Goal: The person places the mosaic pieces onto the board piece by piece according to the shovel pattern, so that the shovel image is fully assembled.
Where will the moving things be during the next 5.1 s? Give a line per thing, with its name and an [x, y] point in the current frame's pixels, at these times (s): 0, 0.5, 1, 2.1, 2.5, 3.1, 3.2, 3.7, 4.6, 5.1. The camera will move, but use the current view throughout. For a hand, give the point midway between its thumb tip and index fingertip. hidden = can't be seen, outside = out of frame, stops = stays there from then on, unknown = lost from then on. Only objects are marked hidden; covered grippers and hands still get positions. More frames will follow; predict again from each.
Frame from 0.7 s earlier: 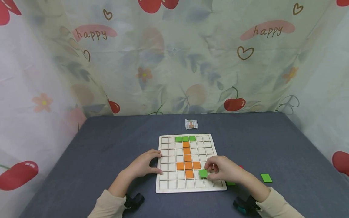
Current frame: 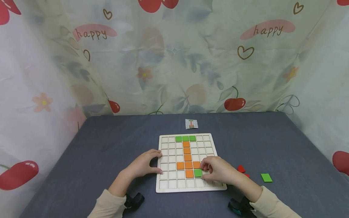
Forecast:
green square tile: [230, 181] [230, 181] [230, 181] [230, 180] [230, 179] [221, 173] [218, 173] [204, 173] [187, 173] [183, 174]
right hand: [201, 171] [204, 169] [223, 167] [230, 178] [231, 176] [222, 171] [218, 171] [205, 171] [189, 172] [184, 172]

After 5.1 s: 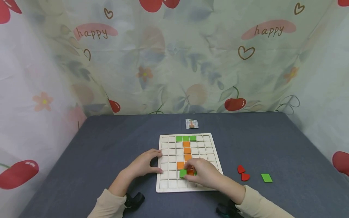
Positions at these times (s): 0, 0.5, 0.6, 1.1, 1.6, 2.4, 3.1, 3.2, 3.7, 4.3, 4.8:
green square tile: [267, 177] [267, 177] [267, 177] [267, 177] [267, 177] [267, 177] [266, 177] [265, 177] [262, 171] [237, 164] [220, 164]
right hand: [184, 172] [182, 171] [182, 172] [183, 170] [202, 161] [252, 167] [262, 174] [262, 175] [260, 171] [235, 164] [219, 164]

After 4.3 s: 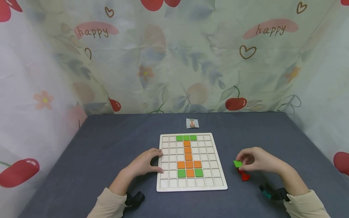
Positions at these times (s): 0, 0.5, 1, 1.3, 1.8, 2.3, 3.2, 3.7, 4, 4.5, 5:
green square tile: [238, 163] [221, 164] [210, 168] [204, 173] [196, 180] [192, 182] stops
right hand: [236, 164] [219, 164] [209, 168] [204, 173] [196, 180] [192, 181] [191, 179] [194, 180] [198, 174] [232, 165] [241, 174]

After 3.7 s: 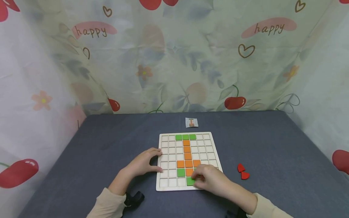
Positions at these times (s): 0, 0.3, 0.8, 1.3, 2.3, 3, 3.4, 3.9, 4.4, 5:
red quarter-circle tile: [245, 176] [245, 176] [245, 176] [244, 174] [244, 173] [228, 170] [214, 175] [203, 180] [200, 180] [199, 180]
right hand: [193, 179] [198, 173] [231, 164] [240, 173] [240, 174] [224, 170] [212, 175] [200, 179] [197, 180] [197, 179]

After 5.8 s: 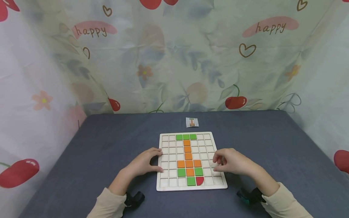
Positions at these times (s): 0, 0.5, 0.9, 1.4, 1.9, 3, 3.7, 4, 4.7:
red quarter-circle tile: [241, 167] [241, 167] [240, 167] [240, 166] [233, 163] [203, 173] [189, 179] [185, 181] [182, 181]
right hand: [213, 165] [236, 164] [237, 166] [236, 165] [229, 163] [201, 172] [187, 178] [183, 180] [181, 179]

